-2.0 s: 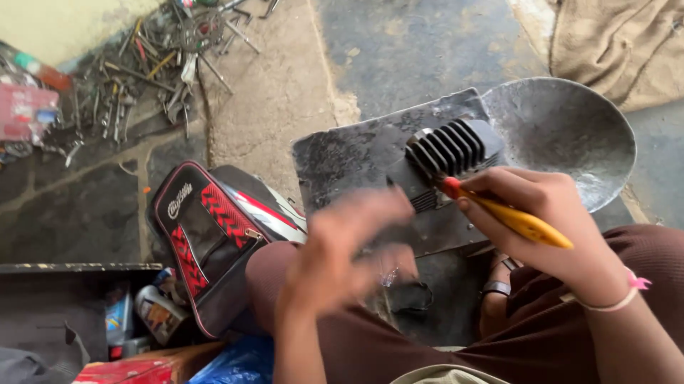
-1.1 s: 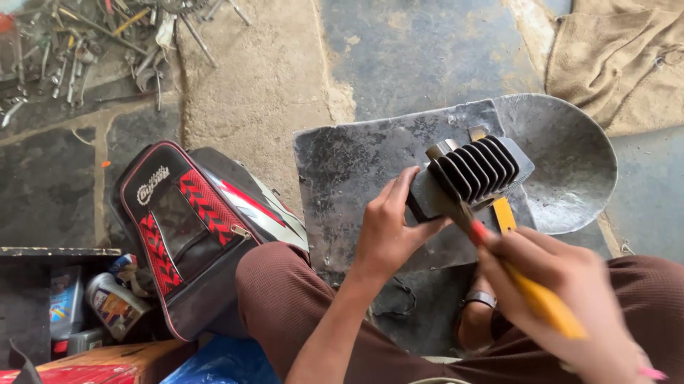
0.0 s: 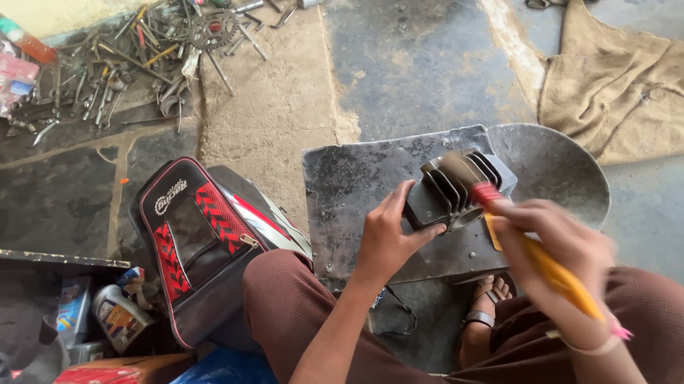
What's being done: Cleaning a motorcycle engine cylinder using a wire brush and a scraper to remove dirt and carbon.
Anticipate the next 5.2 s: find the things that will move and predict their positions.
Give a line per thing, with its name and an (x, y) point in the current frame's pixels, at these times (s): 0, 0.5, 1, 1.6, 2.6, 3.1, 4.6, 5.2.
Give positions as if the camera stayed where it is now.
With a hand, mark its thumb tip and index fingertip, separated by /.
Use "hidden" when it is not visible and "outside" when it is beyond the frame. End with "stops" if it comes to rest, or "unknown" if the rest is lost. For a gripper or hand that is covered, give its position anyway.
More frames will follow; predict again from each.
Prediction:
yellow-handled brush: (515, 229) (534, 268) (488, 238) (496, 230) (533, 231) (504, 230) (570, 233) (509, 226)
left hand: (445, 229)/(415, 179) (444, 223)/(412, 177) (447, 227)/(414, 181) (445, 225)/(411, 178) (440, 221)/(402, 174) stops
right hand: (489, 225)/(493, 219) (514, 263)/(513, 260) (475, 235)/(481, 234) (488, 224)/(490, 218) (516, 220)/(517, 238) (482, 227)/(488, 226) (551, 216)/(541, 224) (490, 216)/(500, 221)

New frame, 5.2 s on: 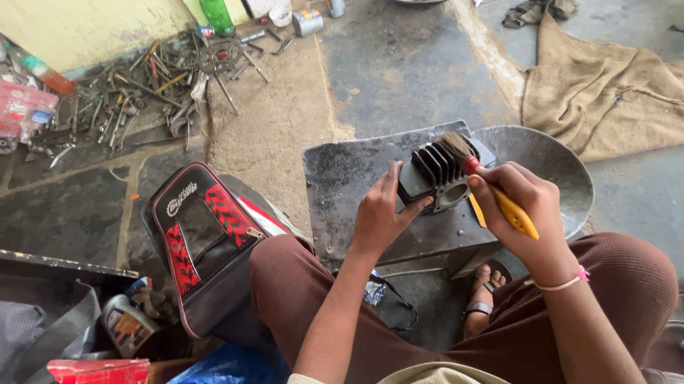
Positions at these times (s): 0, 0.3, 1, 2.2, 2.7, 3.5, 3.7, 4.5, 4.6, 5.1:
yellow-handled brush: (489, 187) (485, 190) (504, 192) (502, 199) (503, 197) (500, 197) (499, 197) (520, 199) (531, 200) (522, 202)
finned engine cylinder: (444, 173) (444, 172) (445, 168) (458, 171) (461, 172) (462, 171) (462, 171) (454, 175) stops
left hand: (432, 201)/(397, 161) (433, 199)/(397, 160) (446, 199)/(411, 139) (468, 184)/(446, 147) (463, 183)/(454, 148) (469, 183)/(457, 145) (468, 182)/(457, 140) (459, 186)/(434, 139) (460, 185)/(433, 140) (461, 180)/(433, 140)
right hand: (472, 179)/(482, 184) (469, 188)/(478, 193) (482, 186)/(485, 186) (482, 200)/(485, 196) (482, 196)/(487, 193) (478, 200)/(489, 195) (478, 201)/(488, 195) (498, 194)/(500, 192) (513, 188)/(513, 185) (504, 190)/(504, 193)

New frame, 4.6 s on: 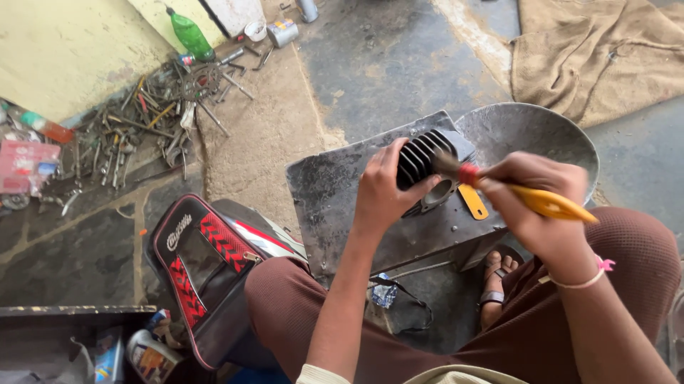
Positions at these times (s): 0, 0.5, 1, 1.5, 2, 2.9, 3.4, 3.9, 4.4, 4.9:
yellow-handled brush: (504, 188) (497, 191) (513, 191) (503, 184) (488, 168) (501, 155) (497, 158) (489, 161) (479, 172) (484, 185)
right hand: (485, 178)/(485, 175) (478, 181)/(478, 184) (493, 183)/(497, 187) (483, 181)/(491, 183) (473, 177)/(473, 168) (482, 158)/(488, 143) (478, 160)/(484, 144) (471, 165)/(475, 149) (466, 178)/(466, 162) (472, 191)/(472, 183)

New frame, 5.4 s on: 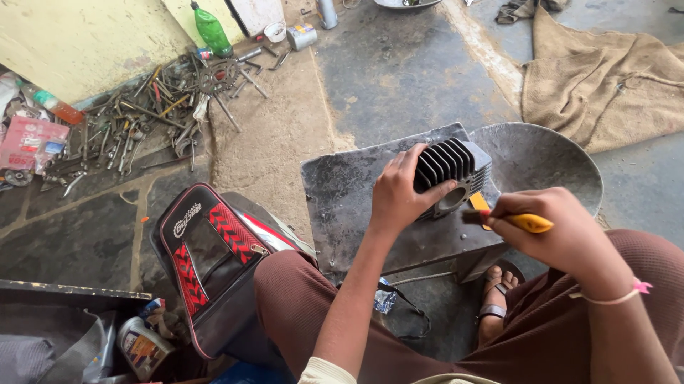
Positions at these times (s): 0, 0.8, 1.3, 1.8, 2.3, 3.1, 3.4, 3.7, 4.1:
yellow-handled brush: (508, 220) (512, 182) (496, 183) (497, 193) (499, 194) (482, 228) (482, 228) (482, 228) hidden
finned engine cylinder: (447, 174) (443, 176) (442, 175) (444, 175) (447, 173) (452, 174) (451, 169) (459, 168) (445, 176)
left hand: (456, 184)/(424, 145) (454, 184)/(423, 146) (455, 185)/(423, 145) (452, 185)/(423, 145) (451, 192)/(470, 148) (454, 194)/(467, 150) (453, 191)/(466, 149) (456, 192)/(472, 154) (504, 329)/(494, 320)
right hand: (487, 226)/(493, 221) (497, 179)/(504, 171) (479, 192)/(487, 186) (478, 199)/(484, 193) (482, 206)/(488, 192) (504, 220)/(507, 186) (473, 234)/(478, 205) (498, 229)/(502, 200) (535, 238)/(542, 203)

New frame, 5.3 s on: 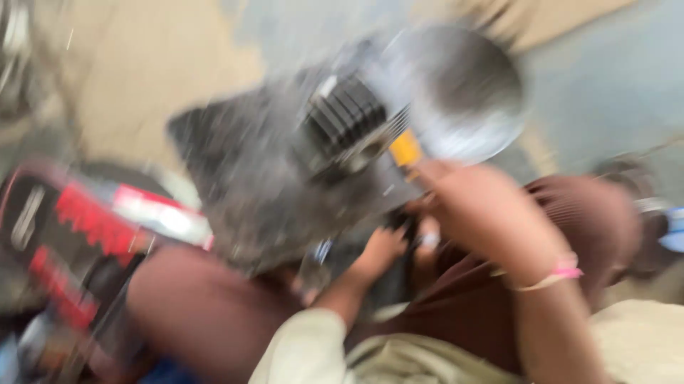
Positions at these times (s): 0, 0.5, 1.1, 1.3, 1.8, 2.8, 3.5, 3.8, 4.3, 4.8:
yellow-handled brush: hidden hidden (377, 209) (347, 174) (359, 132) (407, 160) (423, 183) (431, 186) stops
left hand: (398, 248)/(397, 248) (400, 245)/(393, 239) (352, 215)/(358, 201) (315, 174)/(311, 165) (322, 168)/(319, 151) (360, 194)/(356, 174) (367, 201)/(372, 180) (370, 198)/(375, 180) stops
right hand: (419, 210)/(417, 178) (406, 171)/(414, 143) (384, 178)/(383, 159) (374, 189)/(370, 146) (445, 106)/(451, 67) (434, 119)/(371, 114) (434, 171)/(361, 146) (434, 204)/(371, 164) (441, 213)/(378, 176) (436, 206)/(384, 179)

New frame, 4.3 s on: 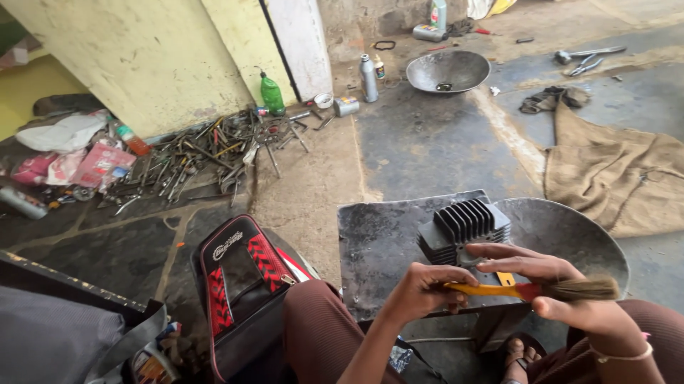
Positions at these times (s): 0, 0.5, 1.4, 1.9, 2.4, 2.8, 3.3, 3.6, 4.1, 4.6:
yellow-handled brush: (524, 291) (524, 295) (511, 290) (518, 291) (521, 292) (523, 292) (522, 295) (522, 295) (516, 297) (508, 302)
left hand: (465, 296)/(475, 280) (466, 300)/(476, 284) (467, 304)/(482, 289) (471, 308)/(485, 292) (474, 310)/(487, 295) (474, 312)/(488, 296) (472, 312)/(488, 298) (471, 311)/(487, 299) (470, 310)/(485, 299) (465, 310)/(479, 300)
right hand: (536, 303)/(481, 272) (531, 300)/(484, 277) (525, 250)/(485, 279) (533, 250)/(490, 279) (540, 254)/(496, 278) (543, 254)/(497, 275) (554, 255)/(504, 276) (558, 257)/(505, 278) (559, 262)/(510, 295) (547, 269)/(501, 301)

